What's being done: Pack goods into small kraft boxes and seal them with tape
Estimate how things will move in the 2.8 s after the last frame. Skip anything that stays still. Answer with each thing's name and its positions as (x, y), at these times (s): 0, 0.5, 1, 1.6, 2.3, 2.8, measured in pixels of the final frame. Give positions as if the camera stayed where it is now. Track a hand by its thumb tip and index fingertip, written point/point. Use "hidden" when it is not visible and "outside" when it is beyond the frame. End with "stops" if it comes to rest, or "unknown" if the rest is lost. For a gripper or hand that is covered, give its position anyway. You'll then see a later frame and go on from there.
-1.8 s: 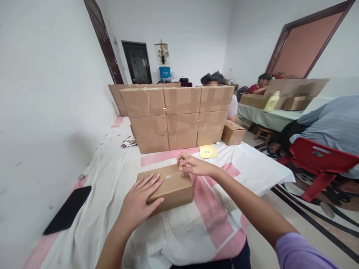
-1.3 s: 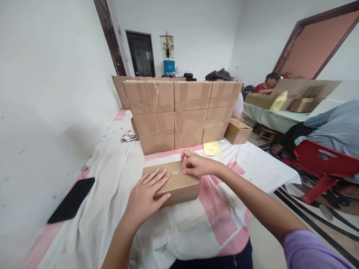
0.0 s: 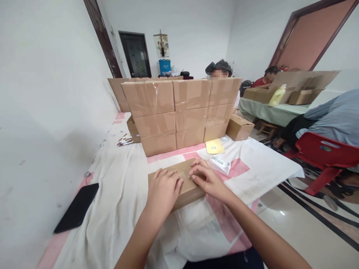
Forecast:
small kraft box: (177, 185) (177, 187) (181, 190) (182, 188) (184, 192) (183, 192)
left hand: (182, 179)/(183, 181) (185, 172)/(186, 176) (191, 169)/(189, 175) (196, 171)/(192, 176) (197, 172)/(191, 175) (194, 170)/(185, 169)
right hand: (193, 177)/(190, 176) (195, 177)/(189, 168) (199, 175)/(193, 169) (199, 177)/(196, 171) stops

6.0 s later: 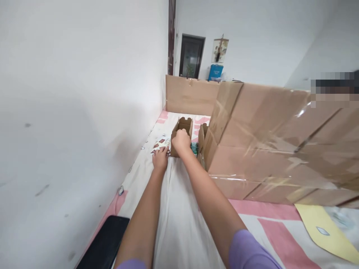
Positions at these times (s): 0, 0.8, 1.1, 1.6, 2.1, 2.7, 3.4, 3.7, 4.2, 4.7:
small kraft box: (182, 135) (179, 176) outside hidden hidden hidden hidden hidden hidden hidden
white and yellow pouch: (161, 146) (138, 170) (121, 217) outside hidden outside hidden hidden hidden hidden
left hand: (171, 153)/(168, 148) (123, 184)/(125, 176) outside/(94, 243) unknown
right hand: (176, 137)/(176, 134) (185, 203)/(179, 202) outside unknown

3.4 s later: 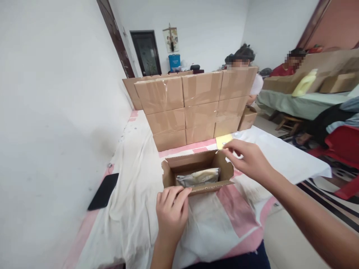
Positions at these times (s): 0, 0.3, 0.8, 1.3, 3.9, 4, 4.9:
small kraft box: (196, 174) (198, 179) (196, 188) (194, 187) (194, 185) stops
left hand: (182, 194)/(191, 188) (188, 197)/(195, 195) (175, 200)/(160, 180) (169, 184)/(162, 169) (206, 189)/(200, 174) stops
right hand: (220, 151)/(219, 154) (243, 175)/(225, 163) (245, 187)/(224, 168) (224, 178)/(224, 161) unknown

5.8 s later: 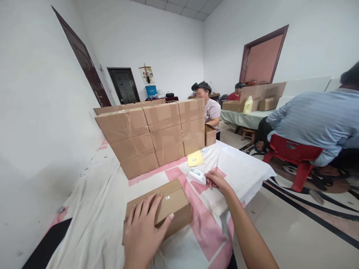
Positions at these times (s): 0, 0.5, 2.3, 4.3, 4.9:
small kraft box: (160, 213) (159, 212) (153, 215) (153, 215) (157, 200)
strip of clear tape: hidden (206, 178) (206, 178) (206, 185) (181, 189)
right hand: (204, 174)/(208, 180) (205, 175)/(208, 180) (204, 175)/(208, 180) (206, 180)/(208, 184) (176, 183)/(180, 178)

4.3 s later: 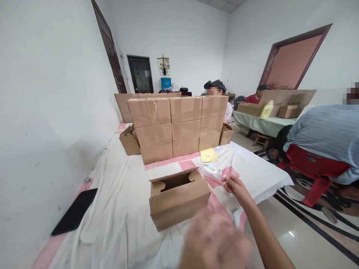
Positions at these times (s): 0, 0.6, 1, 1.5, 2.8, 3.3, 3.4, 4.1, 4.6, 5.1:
small kraft box: (178, 198) (180, 186) (176, 179) (177, 182) stops
strip of clear tape: (223, 182) (203, 179) (193, 172) (192, 174) (189, 172) stops
left hand: (232, 251)/(230, 229) (182, 204)/(187, 179) (187, 192)/(187, 177) (186, 193)/(187, 177) (185, 193)/(186, 177) (175, 191)/(183, 176) stops
right hand: (224, 176)/(225, 180) (202, 174)/(202, 170) (190, 170)/(195, 174) (192, 173)/(190, 167) (209, 190)/(213, 185) (208, 157)/(206, 156) (207, 157)/(206, 157) (211, 159)/(209, 157) stops

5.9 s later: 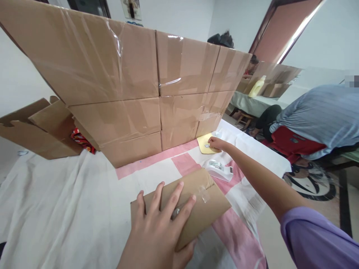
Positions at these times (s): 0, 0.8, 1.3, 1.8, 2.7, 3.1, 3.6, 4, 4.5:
small kraft box: (182, 209) (181, 209) (183, 210) (181, 208) (184, 212) (186, 216) (169, 233) (166, 231) (166, 231)
small round sticker: (207, 145) (207, 145) (209, 145) (213, 145) (221, 142) (234, 148) (238, 178) (209, 198) (195, 206)
left hand: (180, 229)/(193, 198) (180, 230)/(193, 199) (181, 233)/(193, 199) (183, 230)/(192, 199) (187, 232)/(195, 198) (183, 232)/(193, 201) (153, 259)/(168, 218) outside/(163, 221) (140, 268)/(165, 222)
right hand: (209, 148)/(208, 144) (210, 148)/(205, 146) (209, 149)/(209, 146) (211, 144)/(214, 143) (220, 139)/(224, 141) (239, 143)/(237, 144) (244, 177)/(239, 177) (208, 197)/(207, 194) (197, 209)/(191, 205)

